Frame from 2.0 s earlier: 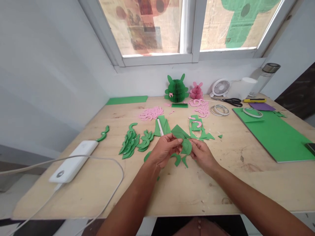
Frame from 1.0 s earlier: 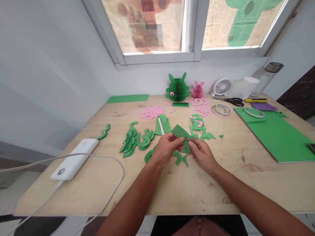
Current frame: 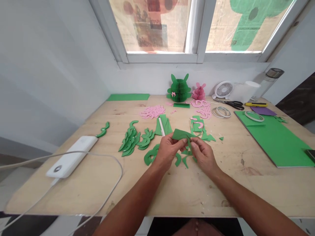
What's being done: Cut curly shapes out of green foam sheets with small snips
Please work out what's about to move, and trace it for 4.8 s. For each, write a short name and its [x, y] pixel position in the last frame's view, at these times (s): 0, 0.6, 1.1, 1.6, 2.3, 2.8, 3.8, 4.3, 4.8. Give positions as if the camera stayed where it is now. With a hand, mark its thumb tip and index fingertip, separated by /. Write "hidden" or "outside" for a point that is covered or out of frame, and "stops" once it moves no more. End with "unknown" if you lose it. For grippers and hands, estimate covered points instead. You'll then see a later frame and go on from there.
right hand: [190, 143]/[186, 145] [191, 142]/[187, 146] [191, 142]/[187, 147] [191, 141]/[190, 150] [192, 142]/[191, 152] [192, 142]/[194, 154] stops

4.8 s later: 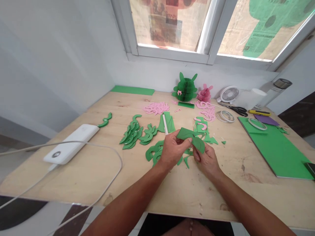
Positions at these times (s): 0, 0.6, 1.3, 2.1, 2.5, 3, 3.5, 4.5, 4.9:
right hand: [196, 142]/[198, 156] [196, 143]/[192, 152] [196, 143]/[191, 150] [195, 144]/[198, 159] [194, 144]/[198, 159] [195, 145]/[199, 159] [195, 144]/[199, 158] [195, 144]/[196, 156] [195, 144]/[196, 155]

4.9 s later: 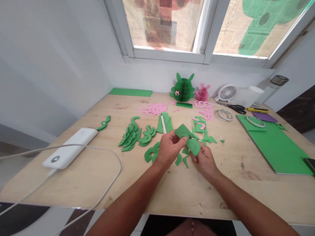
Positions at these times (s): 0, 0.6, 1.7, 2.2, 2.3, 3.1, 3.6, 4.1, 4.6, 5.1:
green foam piece with traced curls: [188, 138] [189, 138] [188, 140] [188, 141] [188, 141] [187, 141] [187, 142] stops
left hand: [190, 138]/[189, 139] [190, 138]/[188, 141] [190, 138]/[189, 139] [189, 136]/[189, 138] [189, 136]/[189, 138] [189, 137]/[187, 139] [189, 137]/[185, 140] [188, 137]/[182, 141] stops

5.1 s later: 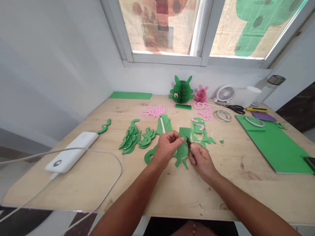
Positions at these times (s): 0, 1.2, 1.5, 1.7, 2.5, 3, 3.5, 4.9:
right hand: [191, 144]/[193, 157] [191, 144]/[188, 153] [191, 144]/[187, 154] [191, 144]/[187, 154] [191, 144]/[186, 153] [191, 144]/[186, 153] [190, 144]/[187, 154] [192, 143]/[193, 155]

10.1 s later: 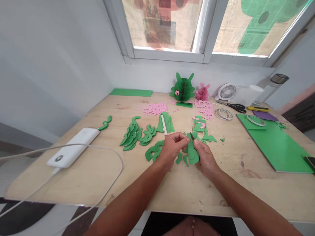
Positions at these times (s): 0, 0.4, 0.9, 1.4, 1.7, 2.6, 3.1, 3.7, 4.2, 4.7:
green foam piece with traced curls: [192, 149] [190, 148] [192, 148] [192, 149] [193, 149] [192, 149] [190, 150] [189, 150] [185, 149] [184, 149]
right hand: [194, 140]/[189, 150] [193, 140]/[190, 151] [194, 140]/[188, 149] [194, 139]/[190, 149] [194, 140]/[187, 148] [193, 140]/[188, 149] [192, 141]/[191, 151] [192, 141]/[194, 152] [192, 141]/[195, 156] [192, 141]/[195, 155]

